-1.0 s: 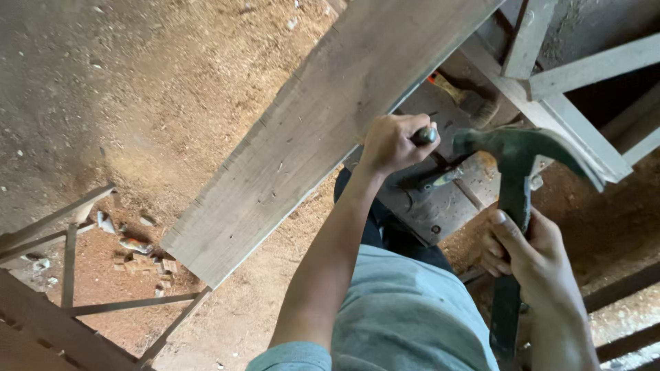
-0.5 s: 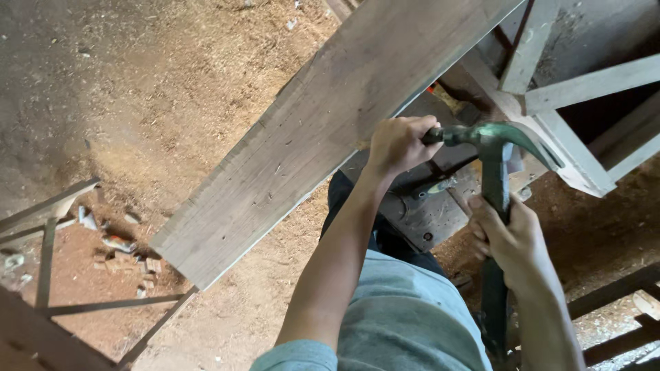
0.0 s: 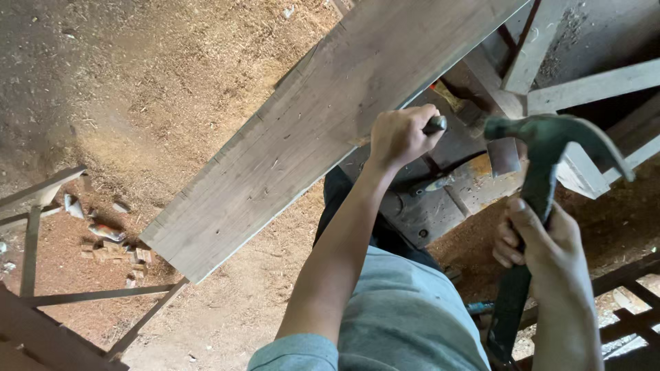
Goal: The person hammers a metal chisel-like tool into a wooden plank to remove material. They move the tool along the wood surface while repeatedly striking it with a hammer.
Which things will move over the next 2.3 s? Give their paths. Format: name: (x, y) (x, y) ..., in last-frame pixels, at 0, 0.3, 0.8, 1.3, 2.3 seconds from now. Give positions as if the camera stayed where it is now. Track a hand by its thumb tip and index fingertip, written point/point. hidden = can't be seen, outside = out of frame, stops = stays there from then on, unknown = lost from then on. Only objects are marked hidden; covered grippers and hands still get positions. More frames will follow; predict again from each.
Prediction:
dark green claw hammer: (537, 190) (541, 188) (505, 180) (529, 177) (489, 186)
left hand: (440, 123)/(436, 127) (443, 121)/(436, 120) (441, 119)/(435, 122) (443, 114)/(436, 111) (435, 134)/(430, 139)
right hand: (506, 201)/(505, 214) (516, 191)/(515, 205) (493, 194)/(497, 204) (510, 183)/(506, 191) (473, 193)/(476, 203)

